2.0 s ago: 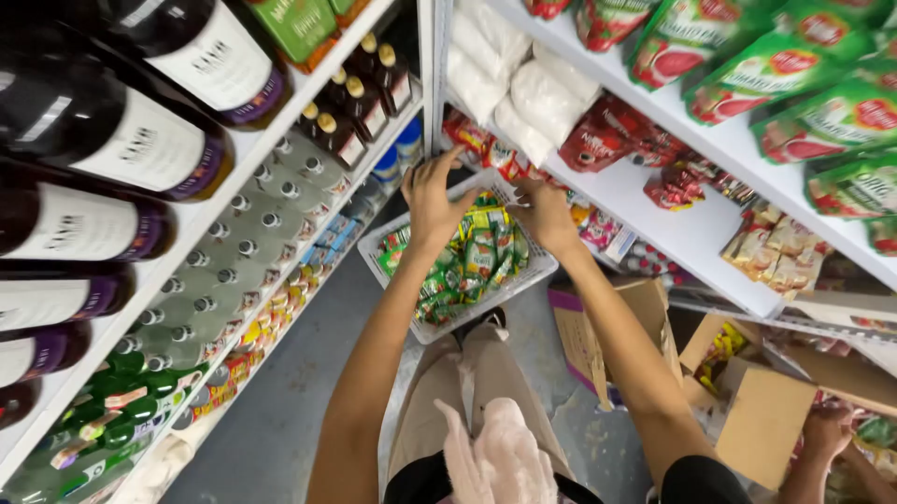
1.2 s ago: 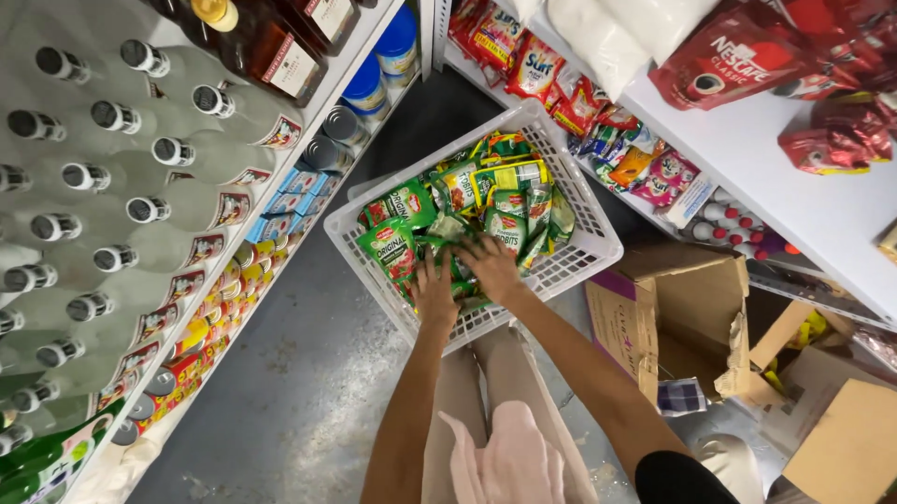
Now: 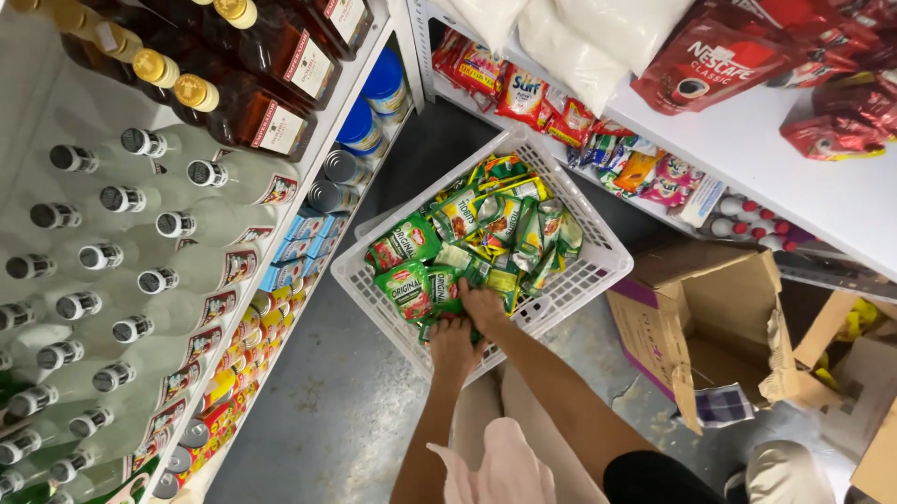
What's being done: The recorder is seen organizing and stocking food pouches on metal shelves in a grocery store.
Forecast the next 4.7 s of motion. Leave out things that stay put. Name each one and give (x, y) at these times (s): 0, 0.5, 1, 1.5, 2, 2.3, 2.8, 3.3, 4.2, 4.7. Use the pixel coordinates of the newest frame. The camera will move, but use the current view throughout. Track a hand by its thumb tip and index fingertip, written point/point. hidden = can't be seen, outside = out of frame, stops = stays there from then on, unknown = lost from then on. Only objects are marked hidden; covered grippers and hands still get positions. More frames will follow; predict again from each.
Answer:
red and yellow Datu Puti soy sauce pouch: (499, 286) (501, 309) (550, 326) (709, 486) hidden hidden hidden hidden hidden hidden
left hand: (486, 340)/(466, 326) (477, 303)/(472, 304) (542, 312)/(545, 309) outside unknown
right hand: (471, 301)/(466, 280) (512, 324)/(515, 313) (552, 377)/(556, 323) outside/(635, 432) unknown

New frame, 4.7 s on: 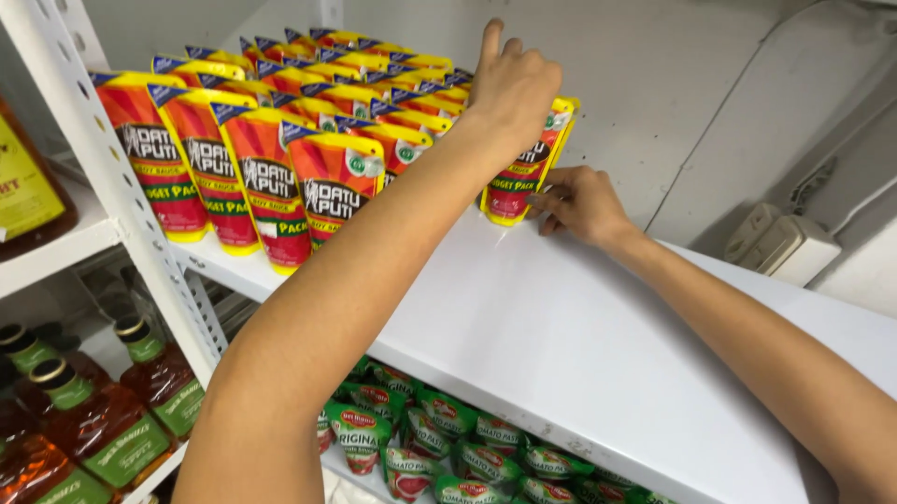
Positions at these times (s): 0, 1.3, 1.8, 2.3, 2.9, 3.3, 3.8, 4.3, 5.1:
red and yellow Datu Puti soy sauce pouch: (527, 165) (521, 170) (525, 164) (526, 165) (507, 165) stops
left hand: (527, 97)/(538, 88) (558, 117)/(554, 106) (523, 112)/(528, 97) (521, 86)/(527, 87) (384, 210)/(389, 202) outside outside outside outside
right hand: (532, 197)/(528, 186) (540, 201)/(531, 194) (545, 203)/(540, 196) (542, 217)/(541, 211) (453, 364)/(451, 306) outside outside outside outside

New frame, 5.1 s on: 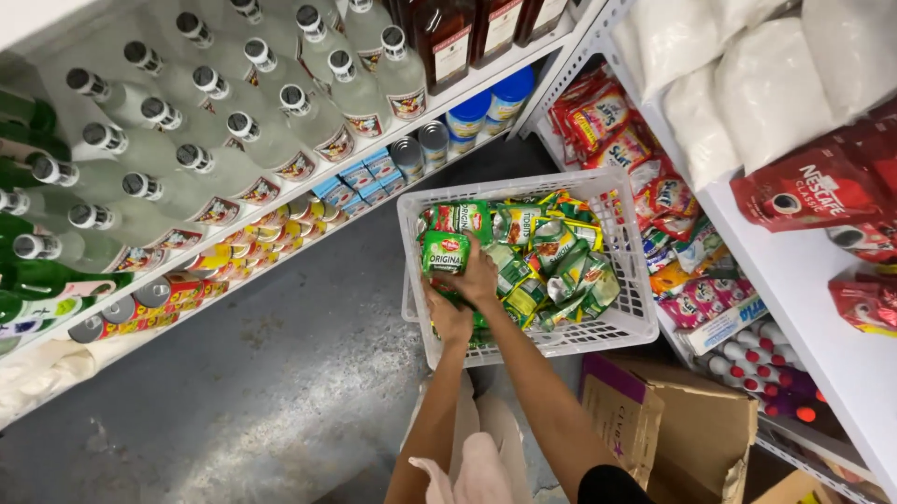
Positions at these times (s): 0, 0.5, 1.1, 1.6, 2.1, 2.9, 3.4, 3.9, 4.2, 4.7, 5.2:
red and yellow Datu Puti soy sauce pouch: hidden (441, 280) (456, 269) (495, 284) (647, 329) hidden hidden hidden hidden hidden hidden
green Del Monte Original sauce pouch: (446, 256) (529, 262) (540, 261) stops
left hand: (462, 301)/(419, 274) (483, 279)/(460, 258) (466, 296)/(434, 273) (483, 298)/(465, 278) (636, 326)/(630, 314) unknown
right hand: (434, 276)/(467, 228) (524, 275)/(556, 242) (453, 290)/(472, 250) (479, 292)/(501, 265) (596, 333)/(623, 302) outside unknown

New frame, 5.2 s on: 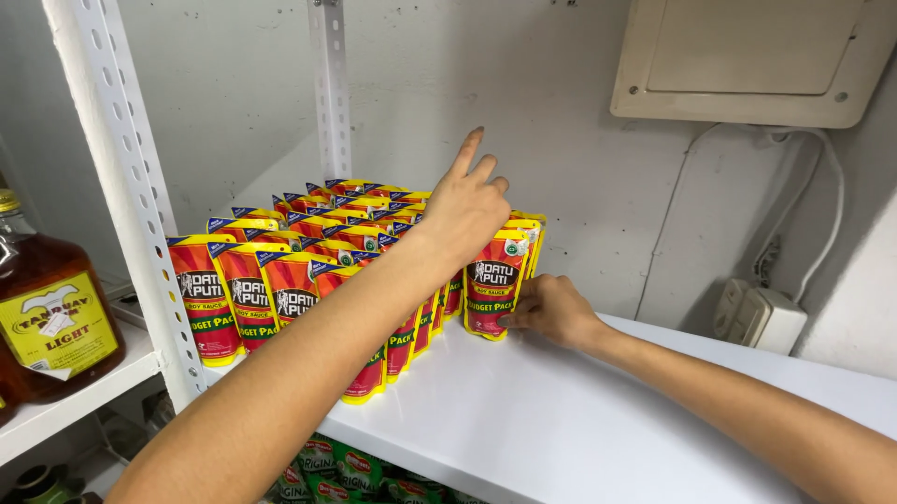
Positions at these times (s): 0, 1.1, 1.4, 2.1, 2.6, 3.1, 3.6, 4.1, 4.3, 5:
left hand: (482, 214)/(479, 209) (476, 231)/(485, 229) (468, 237)/(502, 208) (479, 262)/(507, 212) (417, 262)/(470, 211) outside outside outside outside outside
right hand: (506, 324)/(503, 309) (505, 321)/(512, 316) (531, 298)/(536, 284) (526, 314)/(528, 309) (526, 376)/(530, 330) outside outside outside outside outside

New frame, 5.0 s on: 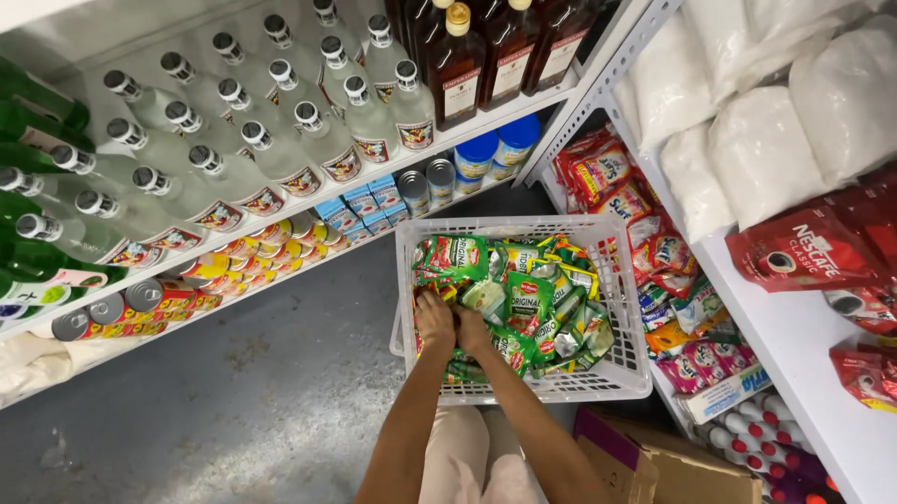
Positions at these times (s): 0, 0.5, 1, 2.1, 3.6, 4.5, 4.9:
red and yellow Datu Puti soy sauce pouch: (444, 294) (450, 301) (492, 305) outside hidden hidden hidden
left hand: (439, 303)/(428, 288) (456, 325)/(438, 305) (516, 378)/(511, 340) unknown
right hand: (452, 321)/(447, 308) (461, 310)/(460, 304) (503, 323)/(499, 315) unknown

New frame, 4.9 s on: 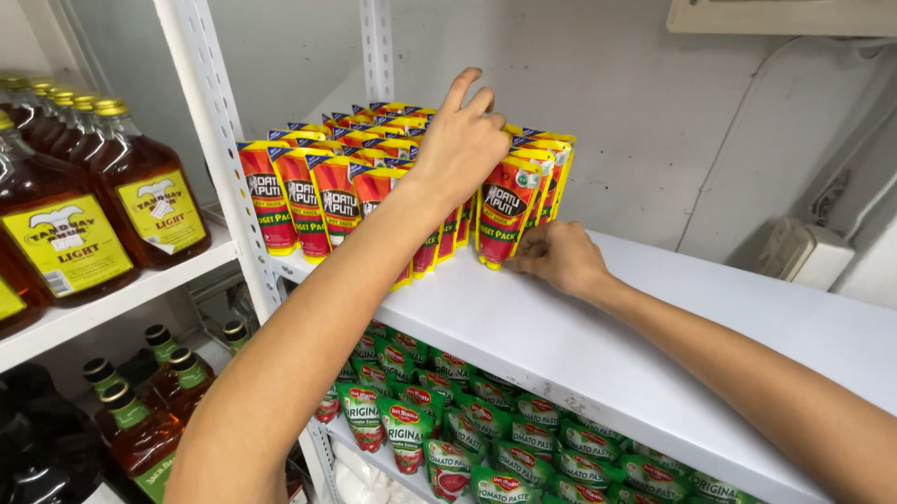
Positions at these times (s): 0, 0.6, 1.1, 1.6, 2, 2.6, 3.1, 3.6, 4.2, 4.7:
left hand: (485, 145)/(483, 142) (485, 138)/(485, 144) (505, 183)/(501, 160) (484, 166)/(493, 160) (460, 186)/(486, 160) (342, 320)/(366, 293) (226, 494)/(214, 447) outside outside outside
right hand: (517, 265)/(521, 260) (515, 265)/(516, 259) (522, 269)/(529, 266) (520, 272)/(528, 271) (531, 295)/(544, 286) (376, 419)/(382, 380) outside/(276, 487) outside outside outside

